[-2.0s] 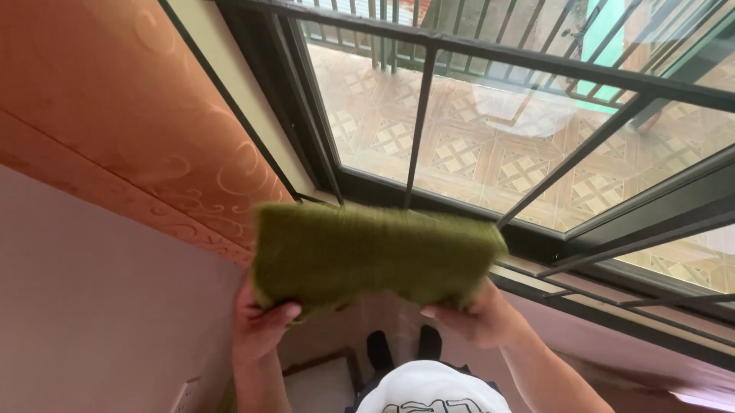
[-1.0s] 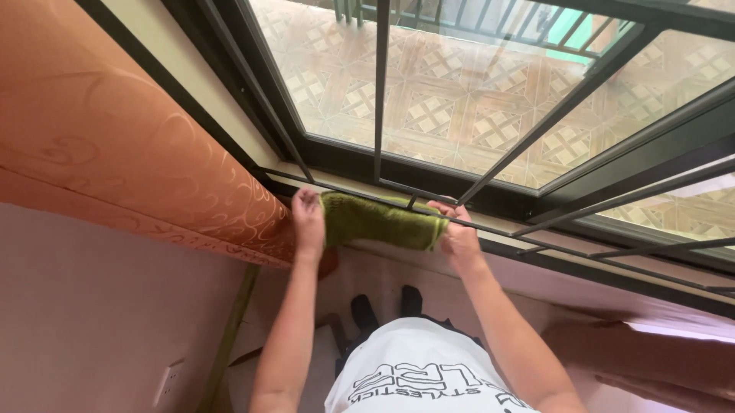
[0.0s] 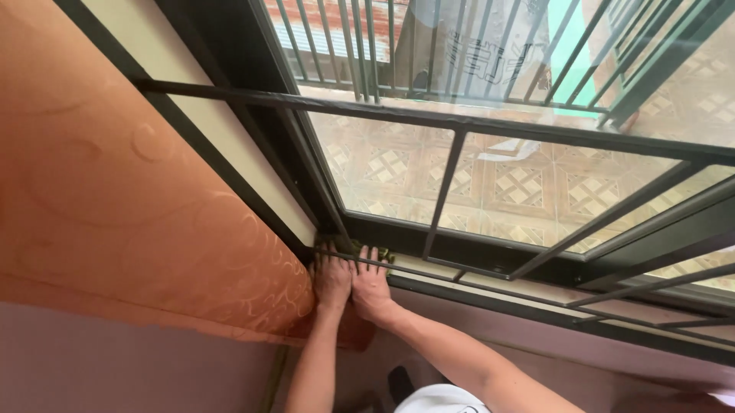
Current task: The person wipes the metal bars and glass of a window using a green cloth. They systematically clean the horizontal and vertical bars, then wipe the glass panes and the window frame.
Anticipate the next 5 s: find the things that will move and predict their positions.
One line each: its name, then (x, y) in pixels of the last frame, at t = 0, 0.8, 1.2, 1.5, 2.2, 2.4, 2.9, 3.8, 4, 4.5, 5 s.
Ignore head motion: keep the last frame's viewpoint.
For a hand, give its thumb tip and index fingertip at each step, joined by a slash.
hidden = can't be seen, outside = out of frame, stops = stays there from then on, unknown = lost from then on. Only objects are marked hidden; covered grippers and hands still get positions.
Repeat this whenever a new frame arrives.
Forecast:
green cloth: (356, 255) (458, 293) (517, 296) (613, 357) (629, 310) (607, 309) (720, 338) outside (727, 343) outside (650, 311)
left hand: (342, 257)/(334, 240) (449, 290)/(433, 275) (506, 301)/(501, 294) (601, 369)/(596, 354) (611, 350)/(622, 308) (591, 354)/(591, 310) (718, 360)/(712, 352) outside (723, 386)/(715, 346) outside (646, 366)/(653, 326)
right hand: (352, 280)/(350, 260) (476, 317)/(468, 288) (526, 319)/(523, 299) (642, 375)/(629, 360) (619, 354)/(640, 328) (617, 358)/(626, 323) (728, 378)/(722, 352) outside (726, 385)/(722, 354) outside (630, 329)/(643, 301)

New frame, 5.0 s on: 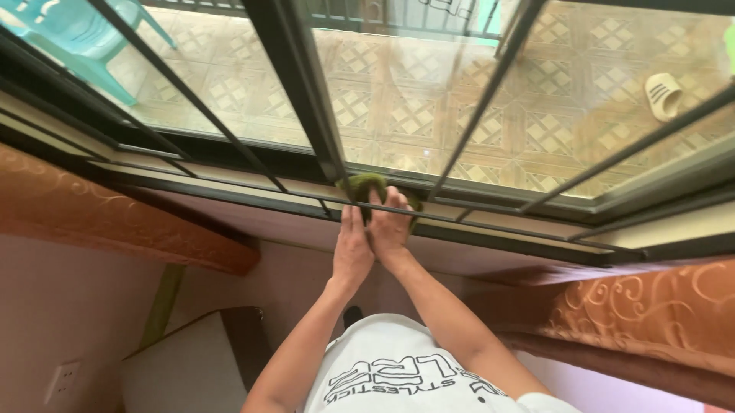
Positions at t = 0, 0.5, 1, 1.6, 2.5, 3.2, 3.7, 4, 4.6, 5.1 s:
green cloth: (373, 195) (388, 194) (534, 215) (535, 272) (528, 231) (557, 231) (587, 224) (562, 219) (462, 211) (503, 213)
left hand: (362, 239)/(357, 203) (390, 242)/(396, 208) (484, 275)/(500, 243) (527, 257)/(526, 244) (512, 254)/(517, 241) (538, 255)/(549, 238) (526, 255)/(523, 228) (492, 275)/(497, 265) (433, 269)/(434, 253) (452, 272)/(451, 250)
right hand: (372, 215)/(372, 187) (399, 209)/(405, 190) (538, 239)/(557, 211) (556, 288)/(554, 261) (520, 249)/(532, 232) (550, 250)/(568, 246) (568, 233)/(597, 225) (543, 229)/(580, 223) (480, 232)/(482, 219) (505, 238)/(512, 227)

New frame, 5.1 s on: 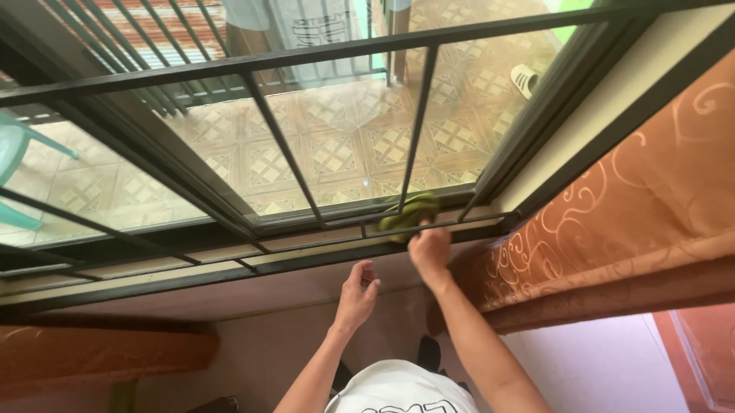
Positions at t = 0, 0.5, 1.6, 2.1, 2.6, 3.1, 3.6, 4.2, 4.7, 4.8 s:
green cloth: (409, 215) (324, 222) (292, 269) (265, 178) (257, 180) (269, 154) (240, 75) (277, 149) (288, 76) (297, 17)
left hand: (375, 282)/(369, 262) (336, 261)/(317, 229) (289, 298)/(285, 281) (280, 194)/(239, 179) (276, 189)/(238, 176) (276, 164)/(238, 154) (190, 26)/(141, 9) (272, 164)/(256, 171) (288, 102)/(266, 109) (299, 58)/(268, 46)
right hand: (419, 236)/(421, 224) (330, 250)/(329, 225) (314, 296)/(297, 299) (327, 227)/(304, 233) (297, 162)/(299, 163) (295, 155)/(276, 129) (242, 23)/outside (300, 154)/(297, 125) (315, 75)/(338, 25) (329, 50)/outside

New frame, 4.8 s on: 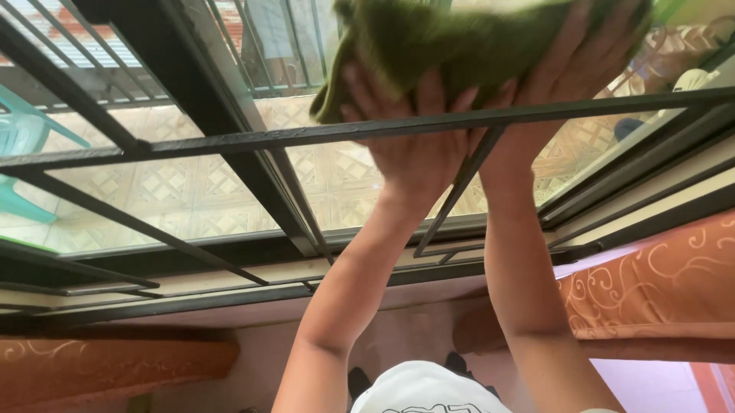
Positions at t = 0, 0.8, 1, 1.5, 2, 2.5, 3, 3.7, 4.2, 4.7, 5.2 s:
green cloth: (477, 48) (455, 189) (461, 188) (501, 193) (459, 170) (585, 121) (635, 112) (581, 99) (503, 177) (621, 37) (500, 184)
left hand: (483, 94)/(436, 77) (466, 192)/(444, 180) (477, 192)/(455, 177) (458, 186)/(457, 187) (484, 265)/(511, 241) (568, 160)/(561, 153) (614, 150)/(632, 120) (549, 138)/(554, 112) (501, 204)/(498, 200) (623, 79)/(549, 64) (488, 201)/(481, 184)
right hand: (497, 83)/(574, 6) (563, 213)/(550, 201) (491, 213)/(493, 204) (544, 164)/(571, 171) (461, 194)/(483, 153) (589, 120)/(655, 105) (613, 118)/(684, 108) (562, 117)/(632, 85) (494, 196)/(524, 175) (642, 26)/outside (515, 203)/(520, 187)

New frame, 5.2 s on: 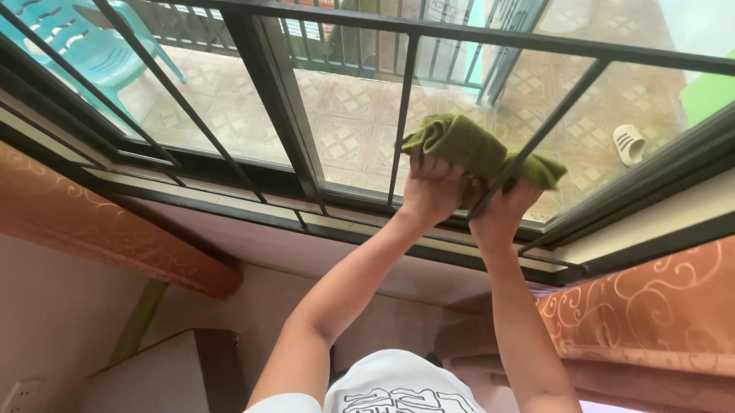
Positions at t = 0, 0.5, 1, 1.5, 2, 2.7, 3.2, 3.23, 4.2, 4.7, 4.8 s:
green cloth: (480, 157) (572, 10) (472, 168) (472, 218) (441, 233) (415, 247) (386, 265) (389, 274) (326, 247) (270, 247) (268, 227)
left hand: (469, 175)/(466, 157) (526, 59)/(513, 41) (455, 181)/(449, 180) (461, 206)/(456, 211) (424, 250)/(426, 243) (401, 249)/(390, 225) (382, 269)/(381, 259) (382, 277)/(382, 263) (301, 255)/(288, 257) (260, 215)/(265, 208) (255, 196)/(257, 195)
right hand: (485, 175)/(492, 160) (555, 51)/(588, 35) (476, 196)/(486, 189) (486, 204)/(490, 186) (448, 224)/(445, 218) (428, 223)/(417, 228) (433, 274)/(428, 270) (426, 276)/(421, 269) (346, 257)/(355, 227) (306, 243)/(311, 239) (292, 234)/(293, 218)

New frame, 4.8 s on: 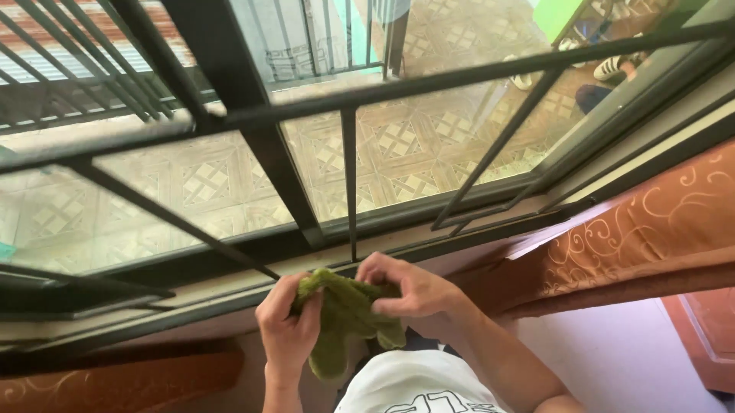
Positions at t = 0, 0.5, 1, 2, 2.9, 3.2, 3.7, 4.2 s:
green cloth: (347, 315) (285, 291) (198, 340) (343, 359) (310, 333) (307, 334) (306, 321) (332, 327)
left hand: (313, 289)/(316, 288) (263, 304)/(277, 280) (145, 361)/(129, 358) (325, 344)/(334, 322) (261, 351)/(264, 340) (266, 345)/(262, 348) (251, 358)/(251, 354) (262, 356)/(249, 381)
right hand: (375, 309)/(365, 291) (300, 305)/(309, 294) (232, 336)/(237, 323) (315, 375)/(319, 359) (331, 317)/(346, 311) (332, 315)/(340, 310) (365, 282)/(362, 293) (362, 300)/(379, 283)

